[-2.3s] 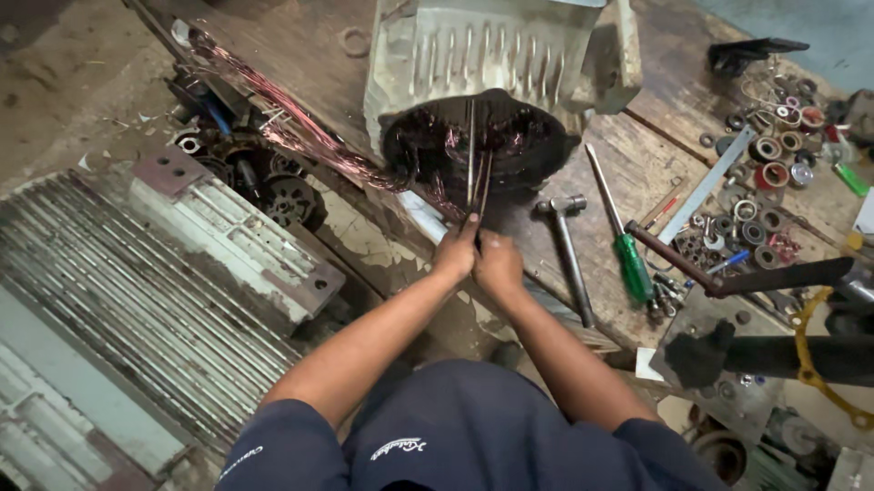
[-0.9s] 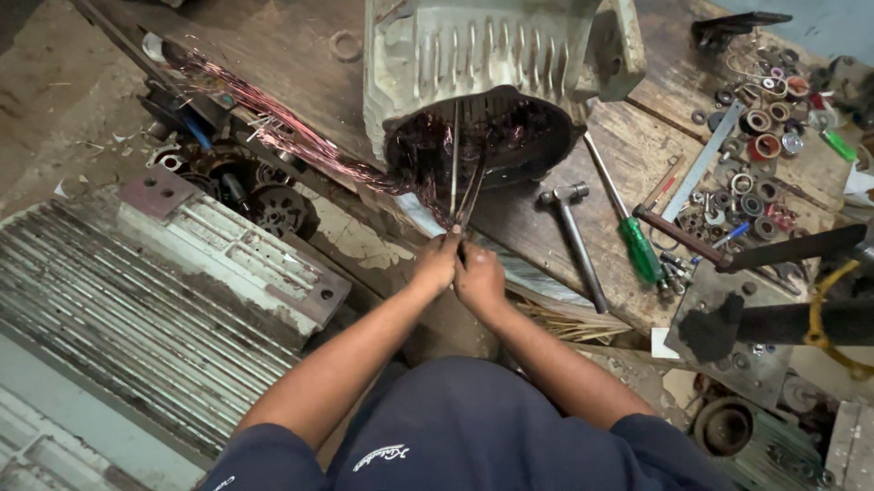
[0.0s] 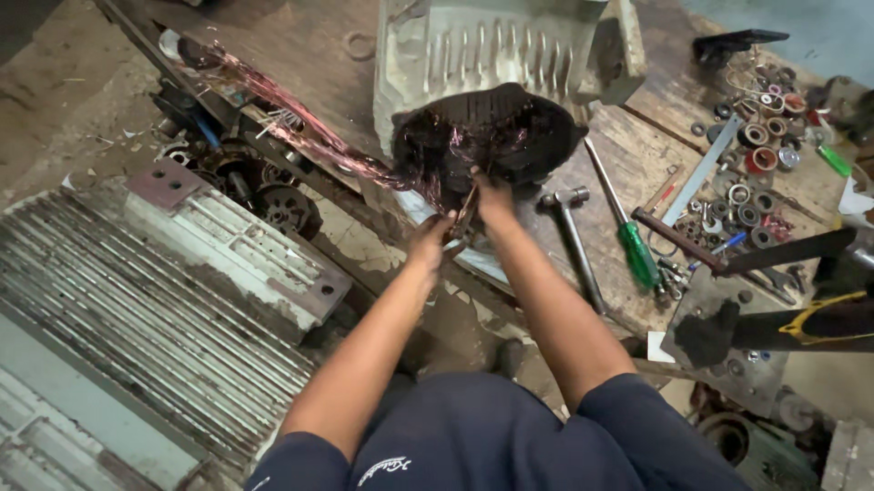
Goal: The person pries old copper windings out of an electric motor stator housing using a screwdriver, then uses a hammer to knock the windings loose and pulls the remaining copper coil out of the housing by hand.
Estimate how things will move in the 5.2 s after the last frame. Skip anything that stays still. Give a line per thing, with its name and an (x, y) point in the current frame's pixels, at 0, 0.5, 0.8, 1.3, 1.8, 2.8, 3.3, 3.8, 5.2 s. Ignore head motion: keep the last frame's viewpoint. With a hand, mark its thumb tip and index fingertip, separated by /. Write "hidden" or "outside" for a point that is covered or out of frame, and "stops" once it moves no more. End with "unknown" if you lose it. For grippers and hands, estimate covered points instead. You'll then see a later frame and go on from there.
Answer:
bundle of old copper windings: (464, 211) (462, 213) (464, 236) (441, 244) (453, 230) (429, 251) (445, 249) (439, 252) (467, 262)
left hand: (453, 213)/(456, 212) (448, 202)/(455, 203) (445, 207)/(456, 208) (421, 210)/(436, 216) (441, 211)/(453, 215) (439, 233)/(431, 229) (444, 250)/(434, 245) (417, 246)/(419, 244) (476, 279)/(460, 270)
right hand: (469, 153)/(467, 172) (496, 151)/(486, 151) (509, 228)/(489, 224) (476, 267)/(459, 262) (495, 258)/(505, 222) (399, 290)/(401, 284) (445, 302)/(453, 300) (453, 285)/(444, 289) (481, 307)/(482, 285)

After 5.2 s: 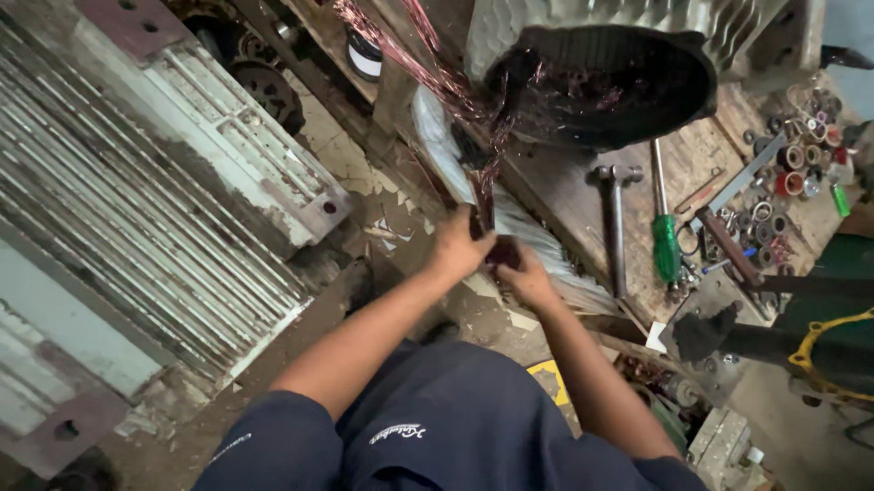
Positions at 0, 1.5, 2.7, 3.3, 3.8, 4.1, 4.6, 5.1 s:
bundle of old copper windings: (486, 211) (492, 210) (470, 171) (478, 190) (472, 203) (469, 206) (458, 211) (454, 196)
left hand: (493, 231)/(476, 218) (469, 222)/(470, 215) (463, 185)/(464, 190) (427, 210)/(427, 217) (474, 195)/(466, 194) (466, 194)/(461, 191) (452, 198)/(449, 190) (436, 129)/(456, 149)
right hand: (490, 261)/(492, 238) (501, 260)/(500, 255) (462, 197)/(477, 192) (482, 225)/(482, 216) (484, 235)/(487, 225) (479, 236)/(487, 230) (464, 240)/(468, 222) (439, 251)/(475, 229)

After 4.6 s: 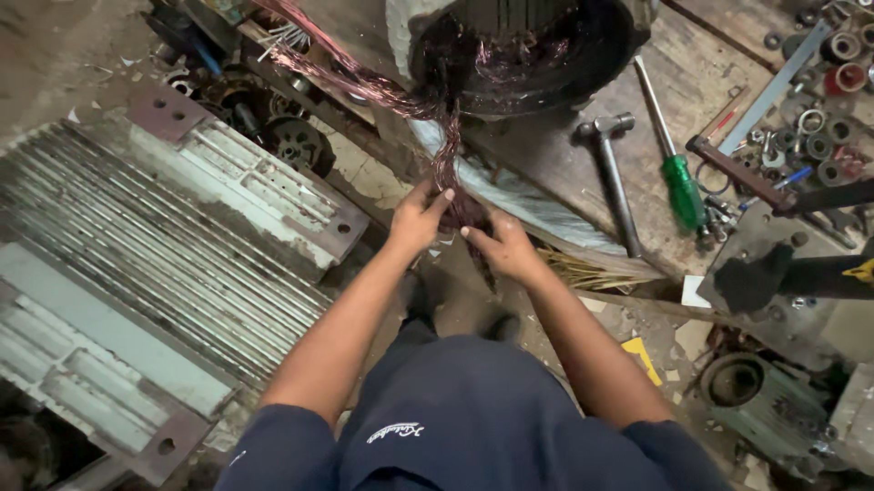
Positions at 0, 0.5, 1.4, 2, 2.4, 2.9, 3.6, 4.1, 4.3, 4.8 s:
bundle of old copper windings: (457, 205) (454, 191) (502, 183) (525, 193) (532, 194) (550, 154) (485, 230) (516, 199) (527, 184) (452, 206)
left hand: (450, 193)/(449, 186) (415, 133)/(446, 145) (468, 154)/(439, 131) (540, 169)/(539, 139) (535, 169)/(533, 164) (522, 155)/(511, 148) (491, 212)/(496, 202) (504, 199)/(498, 191) (503, 185)/(497, 175) (467, 214)/(476, 204)
right hand: (466, 231)/(470, 213) (451, 247)/(486, 218) (513, 242)/(537, 215) (539, 235)/(528, 260) (533, 252)/(556, 243) (565, 168)/(573, 142) (485, 241)/(471, 253) (477, 247)/(518, 201) (537, 192)/(544, 169) (436, 241)/(436, 240)

